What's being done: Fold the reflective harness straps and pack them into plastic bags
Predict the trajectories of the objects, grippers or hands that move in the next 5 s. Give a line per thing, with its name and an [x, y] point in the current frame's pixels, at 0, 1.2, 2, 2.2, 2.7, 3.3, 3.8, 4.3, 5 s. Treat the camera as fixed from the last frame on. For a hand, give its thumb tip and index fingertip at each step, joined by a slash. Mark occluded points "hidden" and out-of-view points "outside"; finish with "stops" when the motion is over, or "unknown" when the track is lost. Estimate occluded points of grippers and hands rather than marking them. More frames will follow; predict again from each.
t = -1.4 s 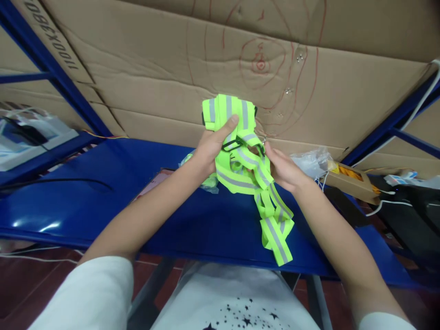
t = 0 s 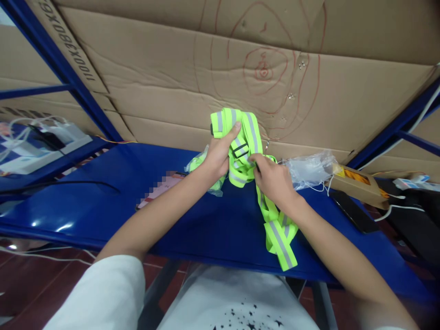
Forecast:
neon reflective harness with black buckles: [237, 142] [252, 172] [269, 197] [263, 201] [249, 210] [264, 198] [266, 190] [274, 178] [273, 179]
left hand: [243, 123]/[243, 122] [273, 176]/[272, 162] [268, 234]/[276, 227] [266, 227]/[273, 226] [270, 216]/[275, 220] [269, 226]/[269, 223] [265, 219]/[264, 209] [261, 190]/[264, 175] [266, 199]/[268, 189]
right hand: [258, 168]/[250, 162] [257, 157]/[261, 140] [265, 162]/[262, 171] [264, 176]/[267, 182] [253, 200]/[251, 184] [269, 180]/[266, 179] [272, 172]/[266, 175] [289, 160]/[276, 164] [284, 164]/[274, 168]

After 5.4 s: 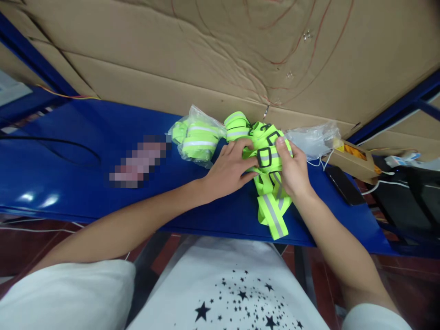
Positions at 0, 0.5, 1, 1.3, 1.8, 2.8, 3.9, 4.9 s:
neon reflective harness with black buckles: [268, 151] [260, 145] [270, 150] [265, 153] [264, 160] [247, 153] [259, 155] [245, 138]
left hand: [257, 173]/[255, 166] [250, 157]/[250, 162] [262, 172]/[264, 154] [268, 184]/[256, 123] [271, 196]/[260, 127] [256, 139]/[243, 141] [265, 165]/[260, 140] [254, 136]/[246, 123]
right hand: [282, 137]/[270, 139] [277, 136]/[268, 142] [286, 131]/[276, 139] [268, 147]/[268, 140] [272, 140]/[257, 145] [235, 170]/[241, 153] [257, 172]/[264, 138] [338, 128]/[315, 127]

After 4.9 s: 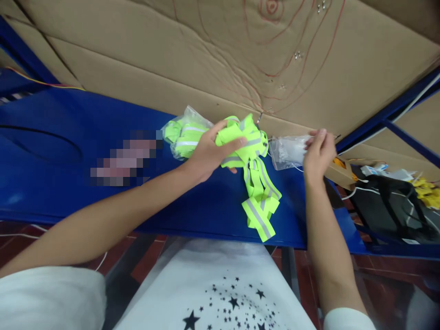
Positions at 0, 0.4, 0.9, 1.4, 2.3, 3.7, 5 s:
neon reflective harness with black buckles: [239, 142] [229, 135] [242, 157] [244, 161] stops
clear zip plastic bag: [297, 149] [291, 153] [267, 135] [257, 136] [259, 131] [262, 148] [257, 141]
left hand: [248, 141]/[240, 128] [237, 130]/[229, 122] [250, 151]/[247, 146] [252, 160]/[247, 147] [250, 155]/[249, 152] [238, 165]/[253, 151] [229, 165]/[245, 161]
right hand: [321, 139]/[301, 137] [285, 151]/[289, 154] [273, 148]/[272, 147] [267, 148]/[264, 149] [262, 153]/[258, 152] [253, 160]/[251, 150] [254, 161]/[246, 154]

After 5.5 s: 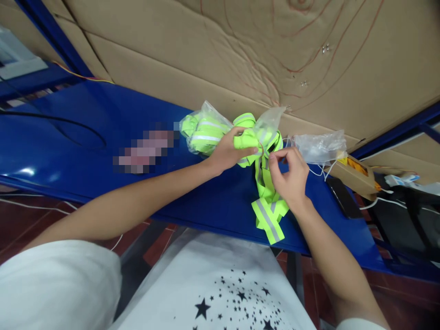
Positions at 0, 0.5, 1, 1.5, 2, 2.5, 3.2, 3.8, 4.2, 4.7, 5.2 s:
neon reflective harness with black buckles: [247, 147] [262, 150] [264, 154] [264, 153] [264, 155] [262, 143] [264, 138] [251, 127] [252, 143] [244, 166] [232, 168]
clear zip plastic bag: [269, 127] [282, 117] [272, 114] [249, 112] [244, 120] [242, 118] [255, 129] [249, 124] [252, 144] [244, 166] [234, 161]
neon reflective harness strap: [269, 206] [269, 206] [269, 206] [269, 206] [269, 206] [269, 206] [269, 206] [269, 206] [269, 206] [269, 206] [279, 184]
left hand: [259, 150]/[250, 132] [267, 147]/[258, 140] [265, 162]/[265, 137] [268, 148]/[266, 131] [270, 161]/[273, 147] [265, 142]/[271, 140] [279, 166]/[280, 154] [268, 159]/[271, 153] [271, 170]/[270, 175] [243, 182]/[249, 138] [240, 152]/[237, 148]
right hand: [273, 155]/[269, 162] [265, 159]/[260, 141] [263, 156]/[267, 140] [262, 159]/[269, 142] [265, 156]/[270, 154] [271, 150]/[271, 144] [264, 153]/[272, 149] [266, 160]/[262, 149] [281, 152]/[280, 141] [269, 159]/[262, 155] [269, 175]/[267, 166]

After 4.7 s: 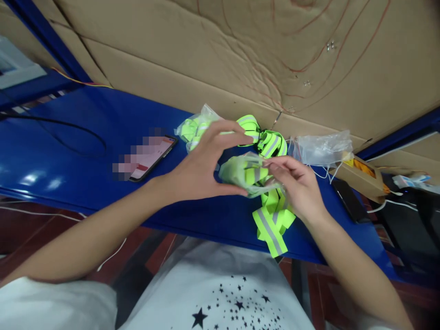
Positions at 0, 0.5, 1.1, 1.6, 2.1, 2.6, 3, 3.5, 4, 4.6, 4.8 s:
neon reflective harness with black buckles: [246, 174] [234, 176] [237, 197] [233, 196] [233, 198] [232, 199] [230, 203] [229, 207] stops
clear zip plastic bag: [246, 174] [236, 169] [240, 190] [235, 190] [235, 192] [234, 193] [231, 197] [230, 201] stops
neon reflective harness strap: [274, 218] [283, 189] [305, 189] stops
left hand: [245, 192]/[250, 146] [242, 160]/[238, 154] [247, 156]/[249, 166] [242, 156]/[245, 164] [246, 161]/[250, 166] [247, 166]/[249, 169] [247, 171]/[248, 172] [249, 175]/[251, 178] [246, 169]/[245, 174] [244, 168]/[241, 175] [242, 165]/[240, 173]
right hand: [272, 166]/[265, 162] [272, 180]/[270, 170] [267, 169]/[266, 177] [265, 170]/[266, 174] [264, 173]/[265, 175] [263, 172]/[263, 175] [262, 175]/[263, 182] [258, 179]/[260, 185] [251, 179]/[254, 182] stops

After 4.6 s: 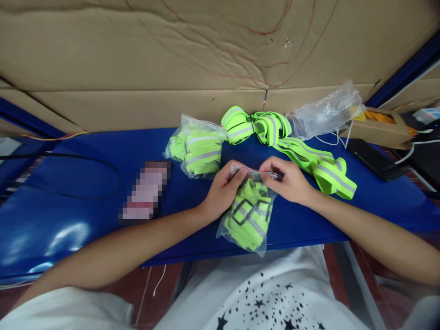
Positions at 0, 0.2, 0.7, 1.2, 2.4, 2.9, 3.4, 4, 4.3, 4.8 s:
neon reflective harness with black buckles: [248, 216] [248, 217] [250, 216] [248, 219] [249, 221] [248, 222] [266, 188] [253, 167] [212, 104] [176, 120]
clear zip plastic bag: [248, 210] [248, 211] [249, 209] [248, 214] [249, 213] [247, 214] [267, 181] [253, 160] [214, 94] [177, 114]
left hand: [249, 168]/[248, 175] [245, 165]/[246, 173] [245, 164]/[248, 177] [256, 174]/[254, 180] stops
right hand: [261, 176]/[263, 176] [262, 177]/[263, 177] [259, 177]/[258, 176] [258, 179]/[259, 181] [263, 184]/[265, 182] [259, 182]/[262, 182] [280, 148]/[282, 156] [263, 174]/[264, 160] [218, 114]/[225, 111] unknown

